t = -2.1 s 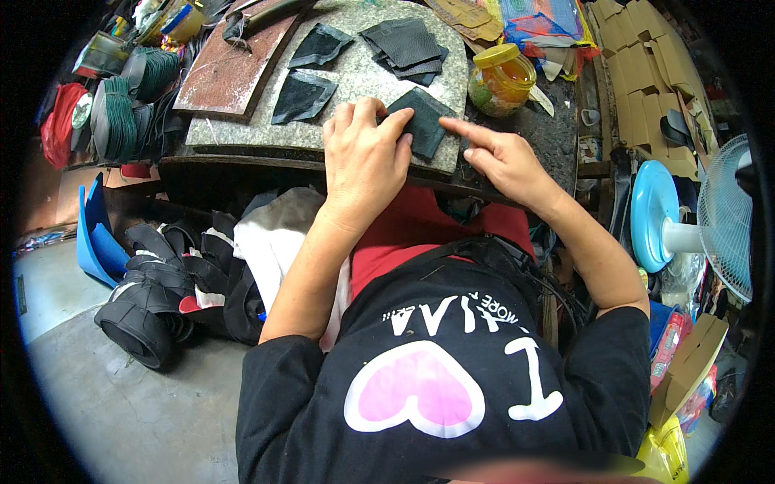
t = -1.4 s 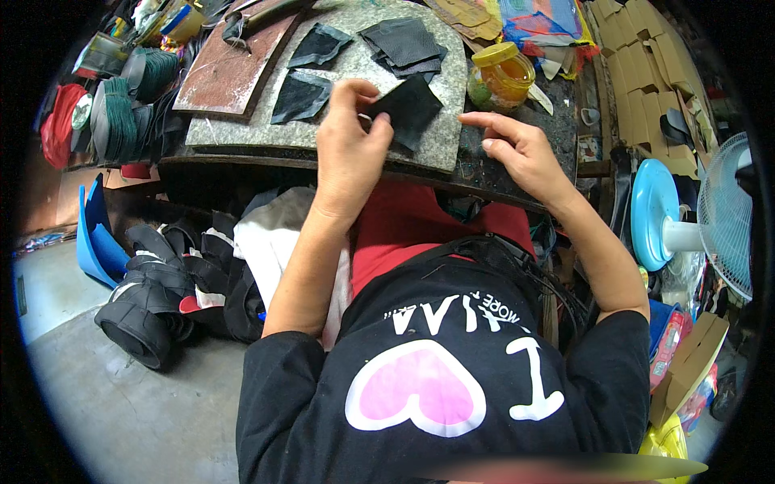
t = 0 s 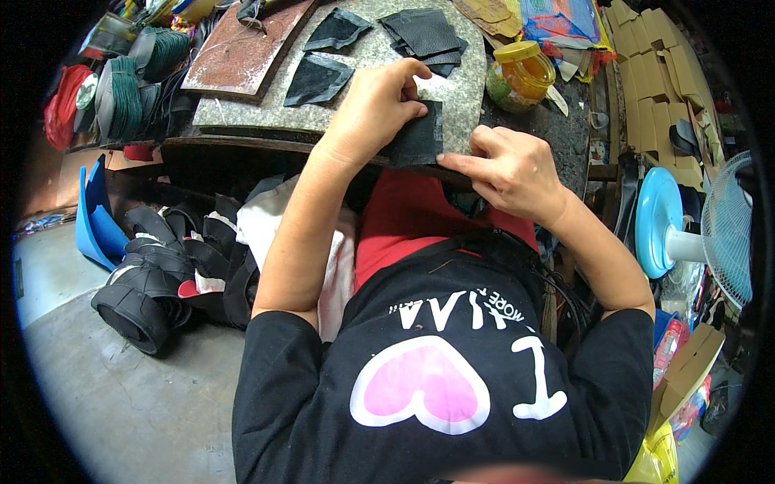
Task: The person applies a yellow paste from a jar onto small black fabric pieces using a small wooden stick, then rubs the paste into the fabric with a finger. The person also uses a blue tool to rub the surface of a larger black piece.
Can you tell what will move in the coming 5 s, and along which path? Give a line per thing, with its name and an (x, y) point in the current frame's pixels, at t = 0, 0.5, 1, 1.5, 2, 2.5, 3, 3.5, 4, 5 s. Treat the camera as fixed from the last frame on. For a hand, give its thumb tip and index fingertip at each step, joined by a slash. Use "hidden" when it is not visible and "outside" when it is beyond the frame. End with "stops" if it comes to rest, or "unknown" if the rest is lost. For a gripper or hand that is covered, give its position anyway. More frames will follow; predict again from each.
black fabric piece: (415, 136) (421, 132) (421, 134) (354, 82) (281, 71) stops
black fabric piece: (420, 31) (420, 31) (420, 31) (420, 31) (420, 31) (415, 44) (432, 124) (430, 113) (426, 116) (438, 110)
left hand: (422, 108)/(428, 75) (422, 106)/(422, 77) (420, 108)/(422, 77) (349, 62)/(342, 40) (379, 36)/(401, 16) (392, 43)/(405, 25) (413, 107)/(414, 69) (412, 112)/(417, 93) (414, 117)/(419, 95) (427, 115)/(421, 90)
right hand: (475, 171)/(452, 159) (479, 168)/(449, 144) (463, 128)/(440, 107) (513, 135)/(489, 114) (579, 101)/(561, 74) (568, 80)/(546, 63) (561, 77)/(540, 62) (507, 129)/(480, 108) (473, 132)/(444, 109) (455, 169)/(435, 142)

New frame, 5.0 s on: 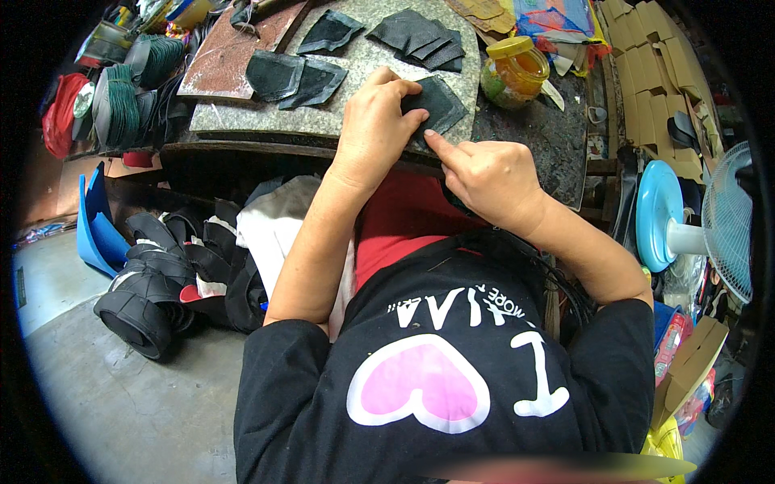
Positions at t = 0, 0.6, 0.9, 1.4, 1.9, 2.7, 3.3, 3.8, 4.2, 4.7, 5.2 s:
black fabric piece: (434, 109) (429, 109) (426, 131) (424, 127) (426, 130) (393, 102) (246, 73) stops
black fabric piece: (401, 31) (401, 31) (401, 31) (401, 31) (401, 31) (401, 31) (401, 31) (418, 42) (419, 107) (428, 111) (431, 115)
left hand: (422, 114)/(415, 89) (416, 115)/(412, 68) (413, 117)/(422, 64) (416, 105)/(427, 76) (420, 104)/(431, 73) (375, 83)/(386, 53) (327, 31)/(333, 4) (400, 27)/(404, 20) (419, 75)/(428, 64) (416, 114)/(420, 92) (420, 116)/(415, 91)
right hand: (452, 167)/(431, 141) (503, 131)/(487, 116) (559, 68)/(536, 53) (563, 99)/(543, 82) (470, 127)/(444, 98) (510, 140)/(491, 109) (502, 138)/(489, 102) (562, 78)/(543, 58) (564, 71)/(543, 60) (492, 133)/(465, 103) (477, 145)/(449, 116)

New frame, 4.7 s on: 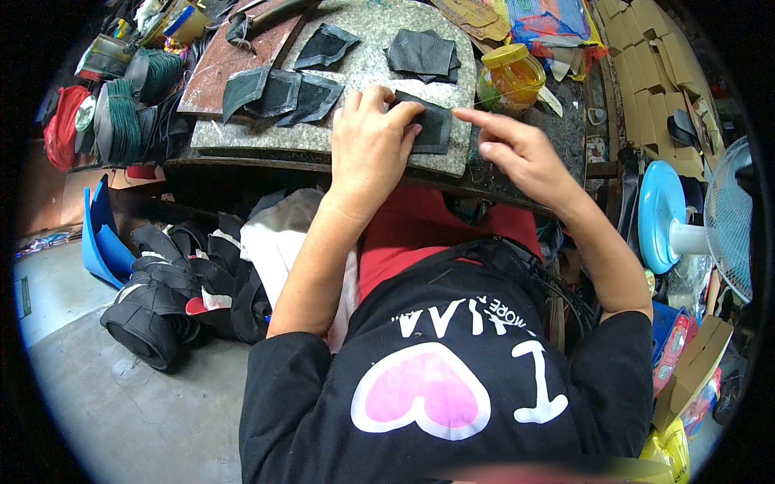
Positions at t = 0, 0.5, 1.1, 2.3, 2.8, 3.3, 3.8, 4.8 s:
black fabric piece: (425, 123) (428, 128) (435, 122) (437, 126) (423, 130) (424, 122) (418, 139) (420, 139)
left hand: (413, 127)/(416, 104) (417, 129)/(412, 104) (422, 121)/(406, 97) (418, 130)/(413, 96) (399, 128)/(415, 81) (400, 110)/(413, 85) (403, 118)/(416, 103) (406, 121)/(416, 102)
right hand: (490, 144)/(462, 115) (475, 156)/(446, 127) (482, 147)/(461, 123) (451, 202)/(436, 183) (485, 133)/(459, 100) (472, 145)/(443, 120) (469, 133)/(438, 109) (463, 131)/(435, 113)

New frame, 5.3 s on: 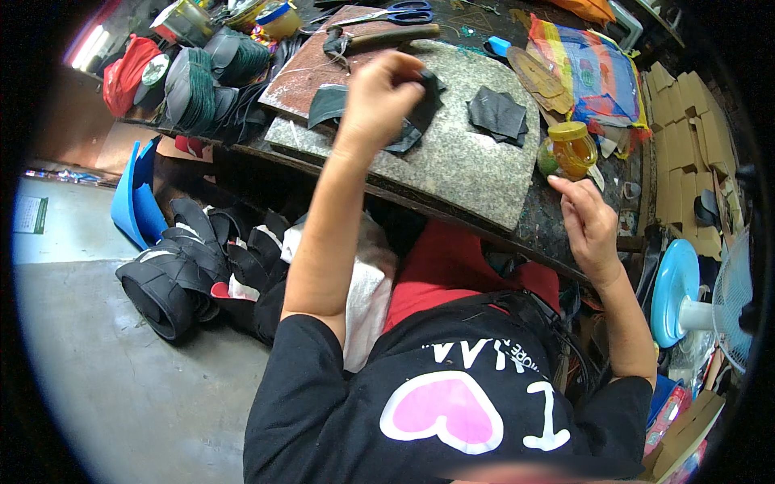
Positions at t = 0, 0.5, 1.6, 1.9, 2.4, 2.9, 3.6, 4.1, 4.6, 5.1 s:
black fabric piece: (424, 100) (372, 78) (390, 82) stops
black fabric piece: (496, 113) (496, 113) (484, 157) (487, 176) (486, 177) (493, 181) (492, 180) (497, 185) (490, 190) (491, 188)
left hand: (418, 88)/(421, 70) (433, 82)/(436, 71) (469, 152)/(473, 121) (469, 167)/(480, 139) (469, 168)/(477, 138) (477, 172)/(475, 144) (478, 172)/(472, 143) (477, 177)/(475, 149) (472, 179)/(482, 151) (465, 179)/(458, 143)
right hand: (567, 203)/(553, 179) (612, 179)/(602, 158) (615, 167)/(599, 153) (549, 200)/(533, 180) (519, 208)/(504, 184) (527, 213)/(514, 188) (505, 221)/(502, 195) (499, 229)/(496, 207) (524, 199)/(503, 177) (540, 230)/(516, 213)

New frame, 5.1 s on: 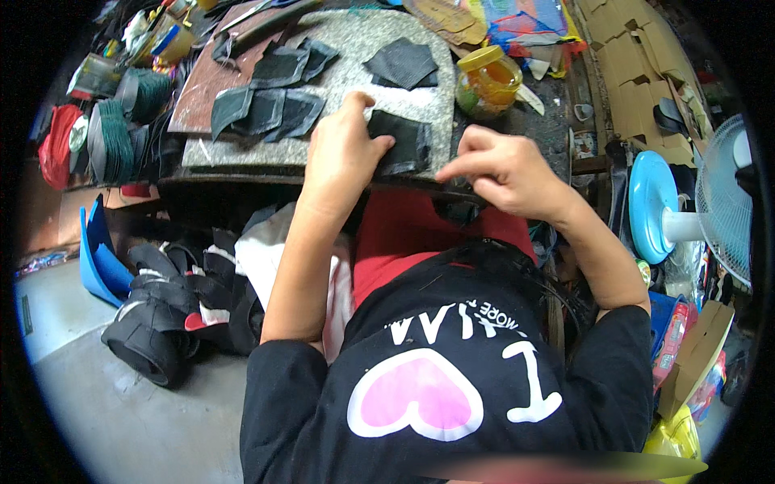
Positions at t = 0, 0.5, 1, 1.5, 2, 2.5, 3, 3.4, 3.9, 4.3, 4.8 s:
black fabric piece: (401, 143) (389, 149) (397, 153) (398, 154) (326, 98) stops
black fabric piece: (401, 63) (401, 63) (401, 63) (401, 63) (401, 63) (408, 61) (412, 103) (413, 139) stops
left hand: (384, 140)/(366, 105) (388, 130)/(394, 91) (401, 135)/(402, 99) (401, 130)/(405, 108) (328, 71)/(325, 51) (384, 79)/(390, 64) (397, 77)/(409, 65) (400, 122)/(414, 94) (400, 120)/(407, 103) (399, 119)/(391, 105) (398, 122)/(388, 109)
right hand: (478, 172)/(444, 162) (529, 73)/(516, 70) (451, 147)/(420, 124) (456, 187)/(430, 177) (544, 102)/(520, 85) (539, 76)/(515, 66) (551, 106)/(530, 73) (466, 148)/(435, 122) (457, 184)/(429, 166) (477, 160)/(452, 122) (443, 191)/(420, 159)

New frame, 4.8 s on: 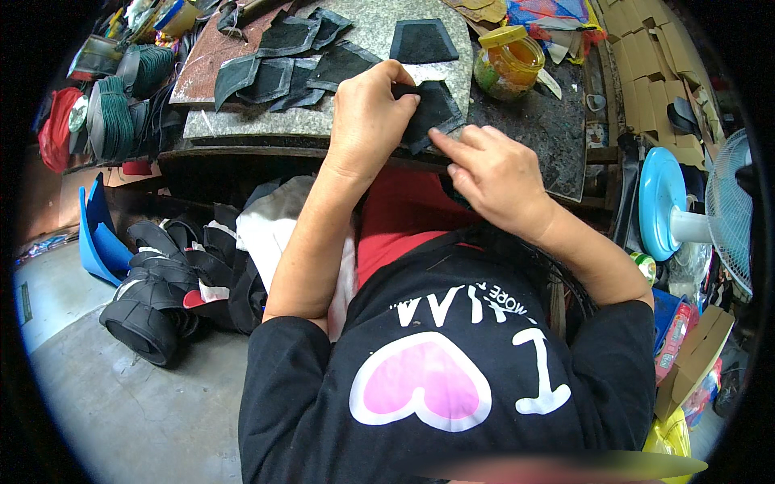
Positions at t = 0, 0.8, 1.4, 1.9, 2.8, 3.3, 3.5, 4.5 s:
black fabric piece: (432, 114) (420, 126) (421, 127) (416, 133) (419, 125) (423, 125) (427, 125) hidden
left hand: (412, 95)/(401, 81) (420, 107)/(432, 57) (421, 105)/(428, 65) (417, 96)/(423, 71) (418, 91)/(419, 69) (417, 91)/(418, 70) (419, 93)/(419, 73) (412, 48)/(389, 37)
right hand: (456, 168)/(434, 134) (481, 117)/(453, 97) (466, 112)/(440, 91) (464, 125)/(436, 106) (469, 149)/(437, 127) (466, 122)/(440, 93) (468, 129)/(442, 106) (548, 60)/(525, 46)

